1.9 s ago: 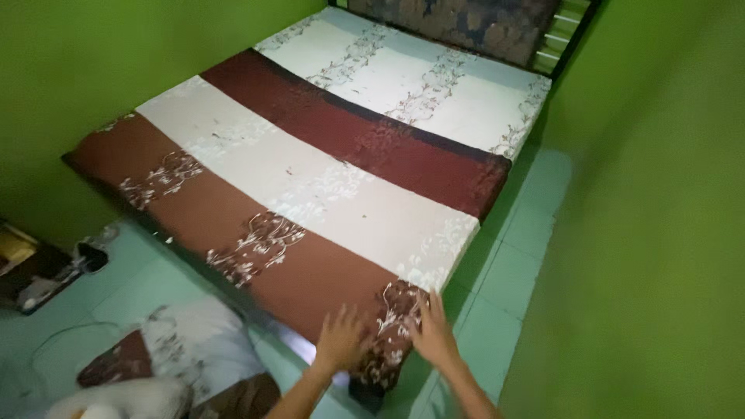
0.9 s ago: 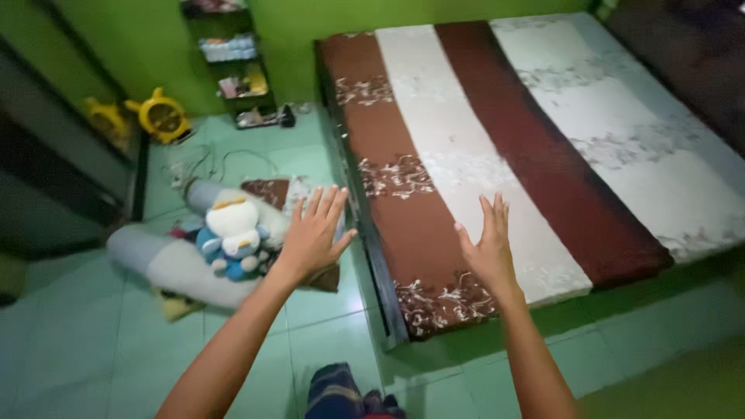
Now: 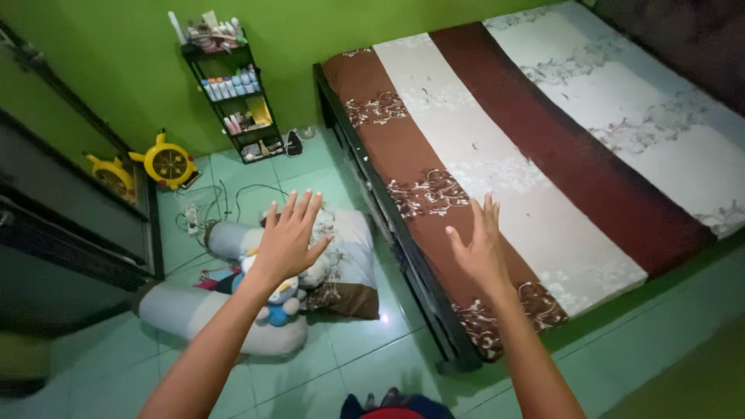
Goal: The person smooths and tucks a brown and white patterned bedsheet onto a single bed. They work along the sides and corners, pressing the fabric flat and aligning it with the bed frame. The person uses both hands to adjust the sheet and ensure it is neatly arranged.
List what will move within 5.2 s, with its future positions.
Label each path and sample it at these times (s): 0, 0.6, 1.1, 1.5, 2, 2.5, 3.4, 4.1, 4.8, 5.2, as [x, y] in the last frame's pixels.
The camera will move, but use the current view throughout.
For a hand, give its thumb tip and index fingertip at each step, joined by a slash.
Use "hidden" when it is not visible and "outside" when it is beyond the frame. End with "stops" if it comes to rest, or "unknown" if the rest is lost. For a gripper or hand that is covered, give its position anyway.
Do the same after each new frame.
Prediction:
brown and white patterned bedsheet: [524, 151] [524, 151] [524, 151] [524, 151] [524, 151] [524, 151] [524, 151] [524, 151] [377, 74] [379, 81]
left hand: [330, 237]/[317, 194] [337, 175]/[322, 140] [358, 127]/[343, 99] [348, 94]/[334, 68] [328, 56]/[321, 34] [312, 33]/[309, 16] [326, 25]/[322, 9] [320, 51]/[320, 42] [324, 99]/[327, 93] [331, 99]/[335, 97]
right hand: [448, 230]/[474, 196] [431, 174]/[449, 146] [435, 123]/[445, 99] [424, 103]/[434, 83] [378, 55]/[390, 38] [348, 32]/[361, 20] [342, 10]/outside [342, 36]/[349, 28] [336, 85]/[338, 76] [336, 91]/[338, 82]

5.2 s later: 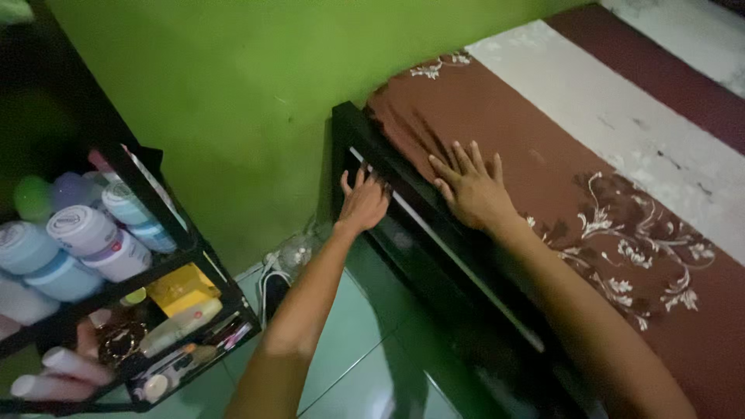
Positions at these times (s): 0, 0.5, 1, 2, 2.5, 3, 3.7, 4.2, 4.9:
brown and white patterned bedsheet: [594, 157] [583, 154] [566, 153] [554, 150] [552, 142] [567, 152] [551, 151] [598, 160] [610, 163]
left hand: [388, 186]/[388, 177] [383, 184]/[384, 178] [390, 173]/[385, 154] [378, 177]/[367, 148] [379, 184]/[375, 168] [383, 169]/[375, 146] [386, 166]/[377, 138] [411, 193]/[408, 182] [416, 181]/[408, 175]
right hand: [439, 184]/[434, 155] [424, 181]/[419, 153] [410, 168]/[409, 146] [385, 129]/[374, 109] [416, 150]/[405, 122] [410, 147]/[404, 120] [395, 134]/[388, 110] [463, 181]/[455, 156] [460, 218]/[468, 165]

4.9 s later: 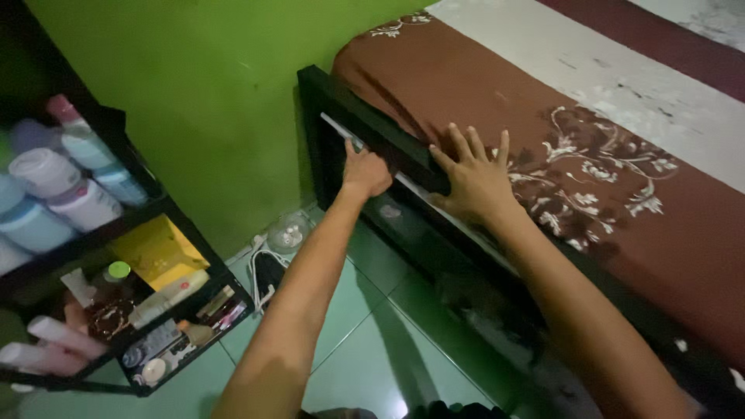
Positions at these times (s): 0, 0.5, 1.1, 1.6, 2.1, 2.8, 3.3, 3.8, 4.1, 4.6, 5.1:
brown and white patterned bedsheet: [582, 122] [624, 128] [612, 117] [603, 110] [587, 113] [576, 120] [573, 119] [596, 121] [597, 130] stops
left hand: [387, 174]/[379, 169] [395, 203]/[393, 174] [412, 199]/[411, 182] [408, 203]/[399, 173] [401, 191]/[404, 173] [365, 167]/[357, 148] [374, 157]/[365, 140] [433, 235]/[433, 207] [431, 214]/[434, 202] [437, 225]/[427, 220] [420, 212]/[408, 208]
right hand: [433, 203]/[433, 146] [448, 210]/[437, 149] [450, 218]/[436, 158] [449, 212]/[438, 154] [447, 216]/[437, 157] [458, 233]/[443, 171] [455, 232]/[439, 168] [450, 217]/[441, 162] [448, 217]/[440, 159] [453, 218]/[442, 162] [451, 231]/[445, 176]

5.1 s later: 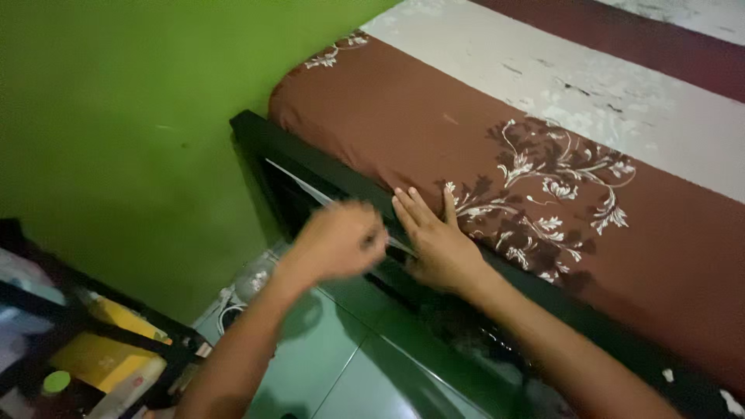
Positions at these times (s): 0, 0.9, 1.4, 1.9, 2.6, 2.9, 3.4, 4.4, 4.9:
brown and white patterned bedsheet: [547, 134] [511, 150] [638, 212] [724, 214] [609, 158] [596, 155] [596, 157] [552, 142] [544, 140]
left hand: [377, 243]/[365, 239] [349, 205]/[360, 181] [382, 245]/[389, 202] [419, 326]/[409, 274] [393, 253]/[394, 237] [403, 251]/[406, 236] [401, 272]/[402, 252] [366, 237]/[363, 230] [368, 227]/[362, 224]
right hand: [413, 259]/[397, 202] [462, 202]/[470, 175] [515, 242]/[515, 226] [557, 383]/[566, 303] [443, 278]/[427, 210] [441, 284]/[434, 218] [447, 295]/[439, 231] [393, 219]/[380, 189] [410, 178]/[402, 157]

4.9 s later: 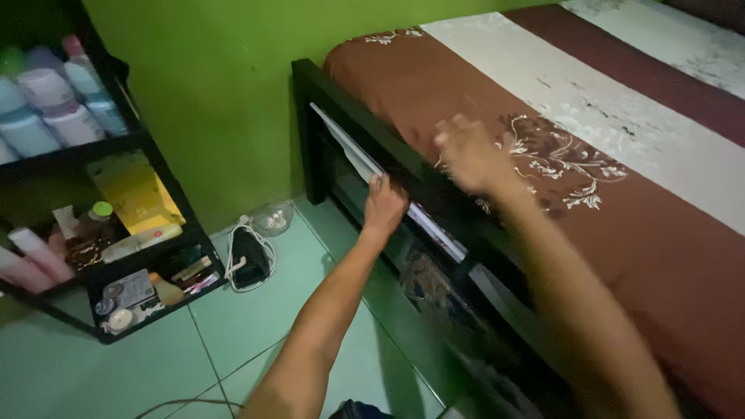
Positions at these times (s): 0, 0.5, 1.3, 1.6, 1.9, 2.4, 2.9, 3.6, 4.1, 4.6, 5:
brown and white patterned bedsheet: [576, 140] [598, 150] [577, 149] [572, 140] [566, 147] [570, 147] [572, 148] [575, 144] [579, 148] [575, 149] [546, 131]
left hand: [400, 195]/[396, 193] [402, 210]/[401, 204] [379, 200]/[383, 178] [387, 184]/[388, 172] [379, 199]/[378, 185] [398, 209]/[398, 196] [403, 199]/[404, 194] [419, 245]/[431, 227] [429, 245]/[427, 236] [416, 248]/[422, 225] [367, 170]/[361, 155]
right hand: [447, 140]/[446, 130] [482, 164]/[488, 145] [467, 162]/[472, 151] [433, 150]/[444, 134] [434, 158]/[442, 143] [442, 171]/[452, 158] [442, 173]/[457, 155] [471, 180]/[471, 161] [476, 172]/[480, 160] [467, 181]/[474, 166] [418, 158]/[426, 138]

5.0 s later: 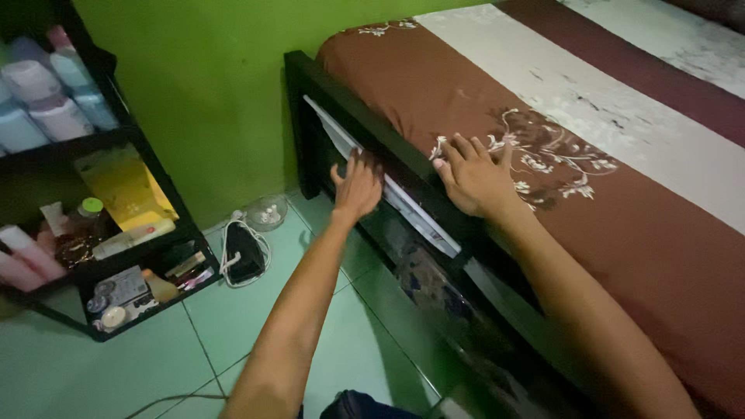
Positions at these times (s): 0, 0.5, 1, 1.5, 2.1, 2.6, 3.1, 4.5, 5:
brown and white patterned bedsheet: [576, 134] [556, 138] [642, 174] outside outside outside outside outside outside
left hand: [378, 173]/[371, 157] [381, 172]/[377, 147] [453, 243]/[428, 241] outside outside outside outside outside outside
right hand: [440, 165]/[446, 142] [421, 156]/[429, 136] [523, 248]/[511, 221] outside outside outside outside outside outside

